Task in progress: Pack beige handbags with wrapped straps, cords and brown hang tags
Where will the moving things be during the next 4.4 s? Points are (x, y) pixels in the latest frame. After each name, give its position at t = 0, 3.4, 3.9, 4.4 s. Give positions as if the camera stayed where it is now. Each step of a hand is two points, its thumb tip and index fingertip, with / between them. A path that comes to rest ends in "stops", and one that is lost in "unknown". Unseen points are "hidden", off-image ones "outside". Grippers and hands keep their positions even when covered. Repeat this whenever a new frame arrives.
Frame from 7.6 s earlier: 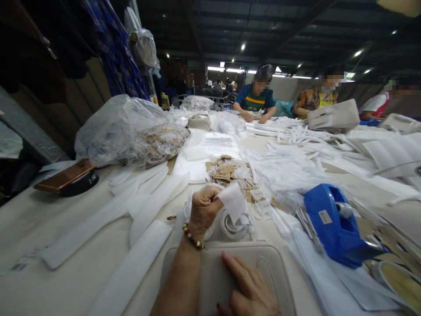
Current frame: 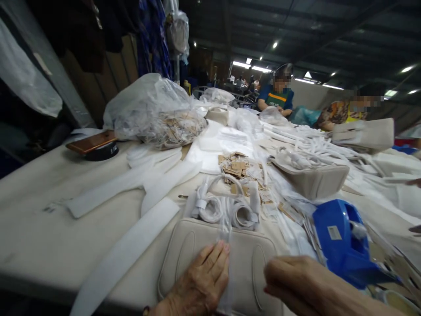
translucent white wrapping strip: (226, 244) (230, 241) stops
beige handbag with wrapped straps: (220, 259) (222, 233) (233, 240) (246, 250)
right hand: (267, 286)/(278, 305) (222, 238)/(223, 218) unknown

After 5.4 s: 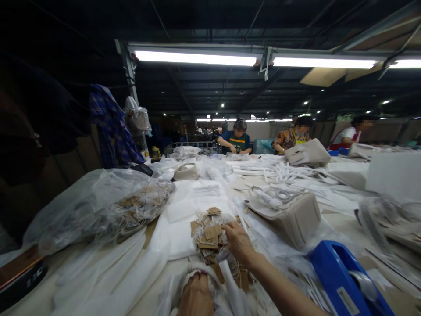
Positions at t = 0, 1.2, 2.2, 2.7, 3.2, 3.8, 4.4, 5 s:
brown hang tag with cord: (216, 232) (249, 233) outside outside outside outside hidden outside
left hand: (196, 290)/(207, 280) (198, 275)/(206, 288) outside outside outside outside outside outside
right hand: (230, 234)/(221, 232) (255, 207)/(255, 207) (269, 304)/(266, 293) outside/(279, 301) outside/(288, 312) outside outside outside

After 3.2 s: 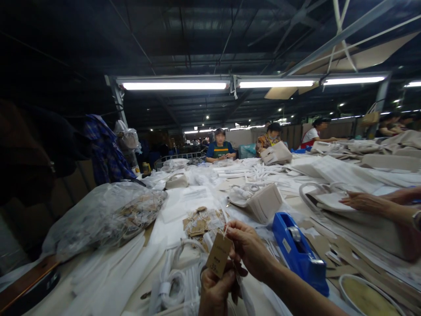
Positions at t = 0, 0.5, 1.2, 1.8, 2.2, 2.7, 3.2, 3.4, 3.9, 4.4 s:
brown hang tag with cord: (219, 254) (223, 257) (263, 294) (246, 291) (252, 295) (241, 287) (234, 277) (235, 284) (235, 302) outside
left hand: (234, 270)/(236, 267) (242, 277)/(242, 276) (226, 265)/(221, 272) (225, 259)/(219, 264) (224, 250)/(216, 253) (216, 260)/(217, 265) (213, 259)/(214, 266) (213, 265)/(215, 270) (216, 275)/(218, 282) (208, 262)/(210, 270)
right hand: (225, 229)/(228, 233) (230, 233)/(233, 236) (261, 265)/(256, 263) (250, 276)/(241, 268) (250, 291)/(240, 273) (246, 265)/(237, 278) (241, 267)/(228, 271) (239, 276)/(227, 272) (228, 297)/(218, 289) (233, 307)/(229, 302)

